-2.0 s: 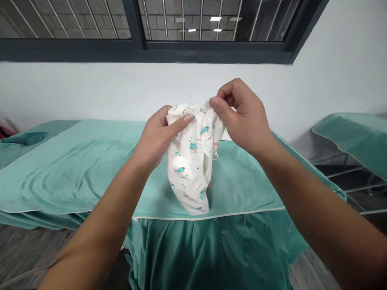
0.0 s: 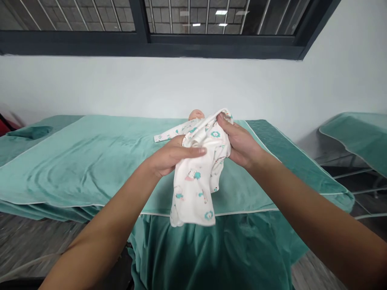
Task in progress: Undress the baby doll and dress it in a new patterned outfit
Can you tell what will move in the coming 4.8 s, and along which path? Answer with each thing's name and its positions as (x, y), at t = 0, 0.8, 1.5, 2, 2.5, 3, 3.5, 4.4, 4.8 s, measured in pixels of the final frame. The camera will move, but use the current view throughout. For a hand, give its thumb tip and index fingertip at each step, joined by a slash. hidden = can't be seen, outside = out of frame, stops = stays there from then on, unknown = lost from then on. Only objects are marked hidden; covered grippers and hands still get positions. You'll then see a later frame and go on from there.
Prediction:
white patterned baby pants: (198, 168) (203, 157) (203, 175) (203, 196) (203, 188) (200, 169) (199, 168) (194, 167) (194, 168)
baby doll in patterned top: (196, 125) (196, 125) (196, 125) (196, 125) (196, 125) (202, 141) (199, 138) stops
left hand: (207, 155)/(211, 145) (201, 135)/(203, 131) (212, 158)/(211, 157) (206, 176)/(210, 174) (214, 176)/(216, 170) (205, 147)/(208, 141) (202, 145)/(197, 143) (200, 139)/(197, 143) (201, 145)/(203, 148)
right hand: (215, 111)/(207, 122) (219, 121)/(206, 125) (213, 167)/(205, 162) (214, 179)/(211, 175) (221, 171)/(220, 171) (221, 149)/(223, 153) (217, 150)/(217, 147) (200, 153)/(203, 155) (200, 143)/(203, 143)

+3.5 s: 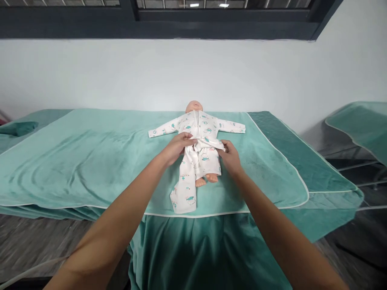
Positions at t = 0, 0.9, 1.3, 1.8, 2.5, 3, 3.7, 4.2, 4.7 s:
white patterned baby pants: (197, 167) (190, 167) (190, 167) (188, 169) (188, 166) (198, 164) (204, 185) (202, 183) (196, 182)
left hand: (199, 141)/(194, 139) (197, 135)/(193, 139) (198, 142)/(200, 144) (194, 133)/(194, 139) (192, 141)/(190, 140) (194, 149)/(194, 148) (198, 188)/(196, 190) (187, 188)/(185, 188) (176, 167)/(177, 164)
right hand: (216, 146)/(216, 142) (197, 151)/(200, 153) (197, 139)/(201, 139) (188, 156)/(189, 151) (188, 157)/(186, 151) (191, 146)/(191, 145) (197, 167)/(198, 166) (194, 164)/(193, 164) (190, 165)/(194, 165)

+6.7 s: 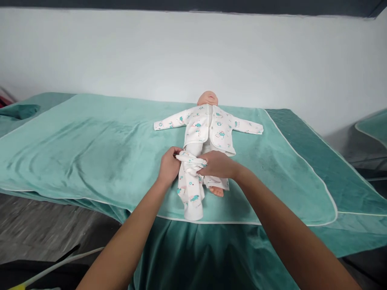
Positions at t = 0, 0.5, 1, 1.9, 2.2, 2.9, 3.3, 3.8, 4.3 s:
white patterned baby pants: (195, 182) (197, 184) (195, 182) (197, 188) (196, 186) (202, 176) (198, 170) (201, 172) (203, 172)
left hand: (182, 158)/(183, 153) (192, 185)/(193, 181) (188, 173)/(192, 173) (191, 187)/(195, 184) (193, 181)/(196, 175) (186, 165)/(186, 175) (184, 149)/(183, 158) (179, 150)/(179, 155) (191, 173)/(189, 180)
right hand: (199, 172)/(200, 170) (198, 170)/(197, 168) (203, 176)/(199, 171) (203, 191)/(201, 187) (204, 178)/(198, 171) (205, 162)/(203, 158) (201, 164)/(199, 159) (204, 163)/(205, 163) (204, 161)/(203, 158)

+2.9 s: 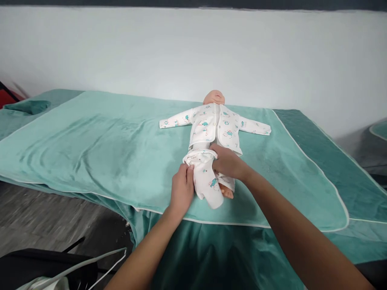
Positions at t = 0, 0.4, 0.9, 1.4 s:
left hand: (192, 164)/(191, 174) (190, 148)/(189, 157) (185, 148)/(185, 153) (197, 172)/(194, 179)

